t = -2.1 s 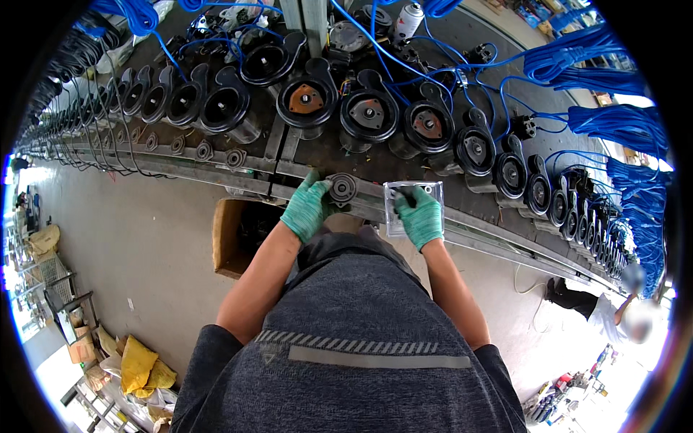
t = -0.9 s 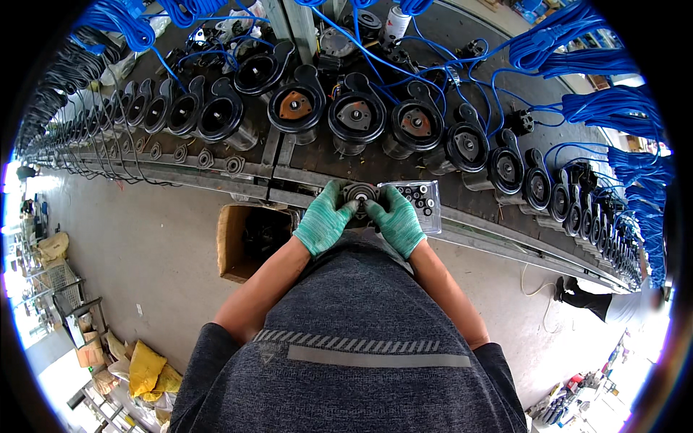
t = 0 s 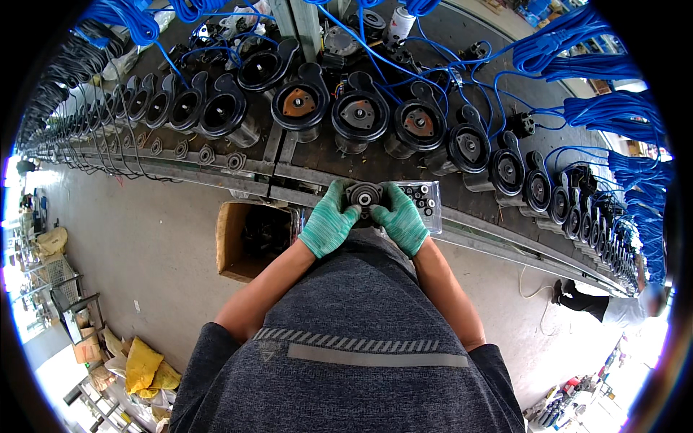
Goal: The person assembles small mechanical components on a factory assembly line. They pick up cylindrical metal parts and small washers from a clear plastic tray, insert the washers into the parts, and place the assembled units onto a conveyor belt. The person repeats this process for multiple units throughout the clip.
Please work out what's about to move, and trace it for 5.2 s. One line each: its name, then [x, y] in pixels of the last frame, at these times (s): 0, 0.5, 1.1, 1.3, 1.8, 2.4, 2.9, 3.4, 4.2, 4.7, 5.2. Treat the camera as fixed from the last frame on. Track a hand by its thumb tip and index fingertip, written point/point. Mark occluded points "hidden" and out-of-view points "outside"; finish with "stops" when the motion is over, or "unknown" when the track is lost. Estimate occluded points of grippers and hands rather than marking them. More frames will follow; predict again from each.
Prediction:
round metal cover plate: [364, 198] [357, 204] [355, 190] [353, 191] [351, 194] [353, 185] [351, 187] [318, 172] [274, 105] [251, 71] [251, 71]
clear plastic tray of washers: [413, 207] [413, 207] [413, 207] [413, 207] [413, 207] [413, 207] [413, 207] [413, 207] [411, 208] [430, 208] [384, 198]
small black and white washer: [364, 199] [357, 206] [356, 192] [355, 193] [354, 190] [354, 186] [353, 188] hidden hidden hidden hidden
left hand: [357, 209]/[360, 188] [354, 211]/[355, 189] [350, 206]/[353, 175] [349, 205]/[353, 180] [348, 208]/[353, 183] [348, 197]/[354, 175] [349, 200]/[351, 177] [323, 168]/[318, 158] [272, 71]/[272, 65] [271, 116]/[269, 102] [246, 172]/[232, 154]
right hand: [371, 209]/[371, 193] [358, 211]/[360, 193] [364, 198]/[363, 185] [362, 197]/[362, 185] [356, 201]/[359, 190] [365, 188]/[364, 182] [366, 187]/[358, 186] [369, 200]/[362, 190] [423, 231]/[420, 224] [446, 210]/[458, 202] [408, 217]/[412, 205]

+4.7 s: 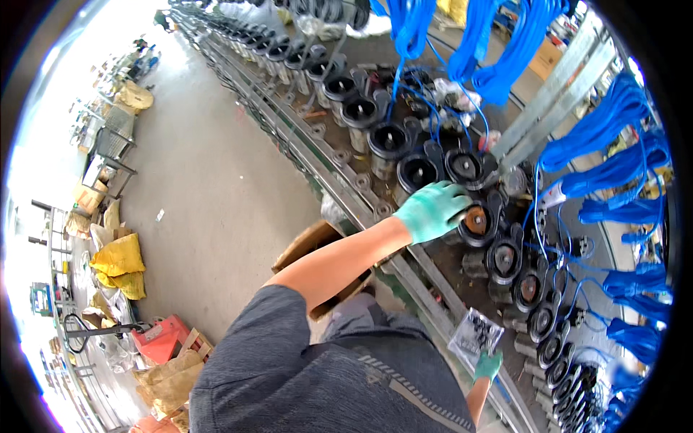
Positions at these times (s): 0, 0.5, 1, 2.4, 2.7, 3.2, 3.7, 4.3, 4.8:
round metal cover plate: [383, 209] [383, 209] [381, 210] [414, 285] [416, 286] [415, 295] [416, 300] [410, 298] [401, 291]
clear plastic tray of washers: [475, 339] [453, 312] [429, 272] stops
small black and white washer: hidden hidden hidden [413, 287] [414, 287] [413, 297] [413, 304] [409, 298] [400, 295]
left hand: [458, 217]/[462, 204] [380, 224]/[378, 199] [374, 220]/[380, 198] [408, 282]/[417, 274] [410, 286]/[418, 277] [407, 299]/[414, 286] [409, 305]/[416, 292] [404, 292]/[412, 286] [401, 295]/[404, 285]
right hand: [486, 347]/[497, 346] [461, 338]/[469, 330] [440, 301]/[449, 296] [414, 296]/[432, 284] [413, 297]/[428, 285] [413, 306]/[423, 295] [415, 309]/[422, 298] [425, 299]/[418, 293] [403, 300]/[408, 288]

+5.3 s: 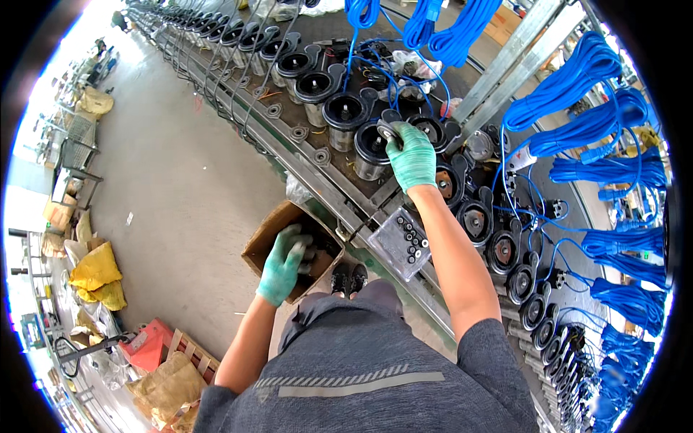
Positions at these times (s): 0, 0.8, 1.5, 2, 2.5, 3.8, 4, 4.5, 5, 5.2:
round metal cover plate: [388, 133] [374, 143] stops
clear plastic tray of washers: [403, 242] [403, 242] [403, 242] [403, 242] [403, 242] [403, 242] [403, 242] [403, 237] [357, 215] [352, 204]
open cardboard box: [293, 249] [293, 249] [293, 249] [290, 249] [278, 237] [263, 275] [299, 276] [315, 276] stops
left hand: [299, 247]/[298, 231] [237, 350]/[240, 348] [178, 295]/[183, 293] [149, 280]/[153, 282] [164, 222]/[167, 227] [189, 186]/[192, 191] [192, 163]/[196, 167] [211, 159]/[216, 163] [235, 162]/[237, 168] [243, 162]/[246, 162]
right hand: [391, 141]/[394, 129] [373, 171]/[374, 158] [338, 347]/[341, 339] [274, 275]/[275, 275] [278, 268]/[281, 268] [303, 271]/[315, 275] [355, 291]/[359, 290] [407, 275]/[420, 274] [368, 255]/[380, 252] [362, 244]/[372, 244]

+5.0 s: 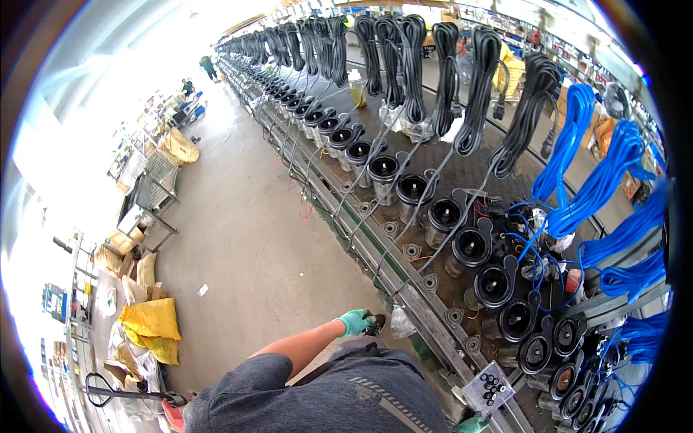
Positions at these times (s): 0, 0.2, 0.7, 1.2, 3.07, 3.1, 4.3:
round metal cover plate: [473, 345] [473, 345] [473, 345] [477, 345] [453, 347] [453, 347] [504, 329]
small black and white washer: hidden hidden hidden hidden [450, 349] [449, 349] [500, 331]
left hand: [377, 319]/[373, 319] [384, 318]/[384, 315] [421, 327]/[426, 318] [462, 349]/[482, 337] [448, 346]/[461, 338] [447, 347]/[460, 339] [454, 336]/[464, 320]
right hand: [481, 414]/[489, 410] [483, 410]/[489, 407] [486, 396]/[496, 392] [487, 389]/[494, 392] [455, 357]/[457, 353] [454, 356]/[457, 352] [497, 337]/[505, 330]

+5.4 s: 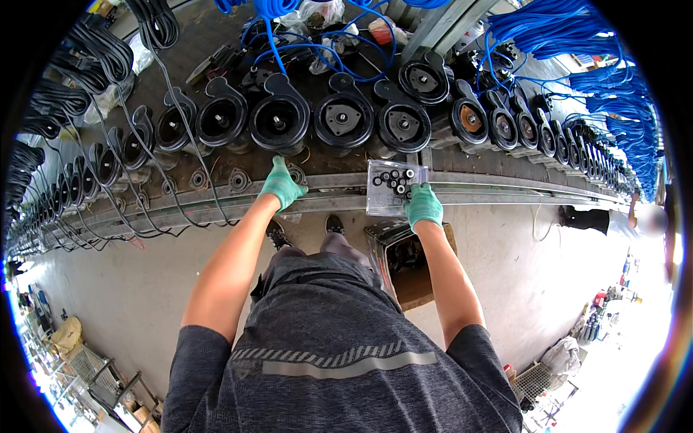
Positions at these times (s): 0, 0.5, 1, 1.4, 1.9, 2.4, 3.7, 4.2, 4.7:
round metal cover plate: [295, 176] [307, 200] [304, 210] [298, 214] [299, 217] [304, 216] [287, 120] [276, 120] [277, 120]
small black and white washer: hidden [356, 199] [307, 212] [301, 214] [304, 216] [306, 216] hidden hidden hidden
left hand: [303, 187]/[288, 162] [302, 202]/[306, 182] [303, 215]/[301, 194] [297, 218]/[294, 198] [300, 223]/[298, 200] [301, 224]/[298, 199] [260, 200]/[250, 181] [253, 193]/[250, 167] [252, 194]/[246, 166]
right hand: [407, 200]/[412, 191] [363, 200]/[365, 197] [314, 213]/[317, 204] [307, 229]/[307, 214] [306, 231]/[306, 221] [315, 223]/[315, 206] [293, 133]/[293, 121] [305, 145]/[301, 130] [403, 197]/[411, 186]

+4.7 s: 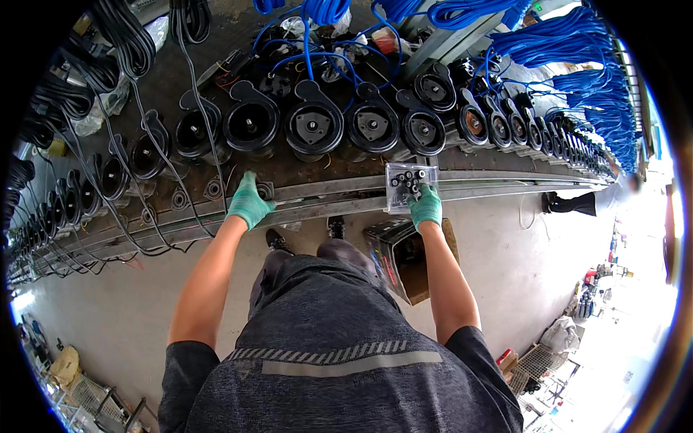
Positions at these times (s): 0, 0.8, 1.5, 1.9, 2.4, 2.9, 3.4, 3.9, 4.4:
round metal cover plate: [263, 192] [298, 201] [317, 200] [320, 208] [324, 212] [326, 211] [323, 210] [301, 171] [250, 118]
small black and white washer: hidden hidden [346, 204] [323, 209] [325, 212] [327, 215] hidden hidden hidden
left hand: [270, 202]/[262, 175] [287, 194]/[295, 191] [303, 200]/[310, 184] [310, 210]/[317, 191] [321, 217]/[322, 196] [324, 219]/[326, 201] [320, 211]/[321, 194] [276, 199]/[272, 180] [225, 195]/[209, 180]
right hand: [412, 197]/[419, 186] [415, 197]/[414, 190] [351, 210]/[356, 191] [323, 219]/[332, 196] [333, 215]/[334, 204] [334, 216]/[330, 207] [326, 211]/[327, 205] [303, 176]/[298, 163] [259, 127]/[251, 116]

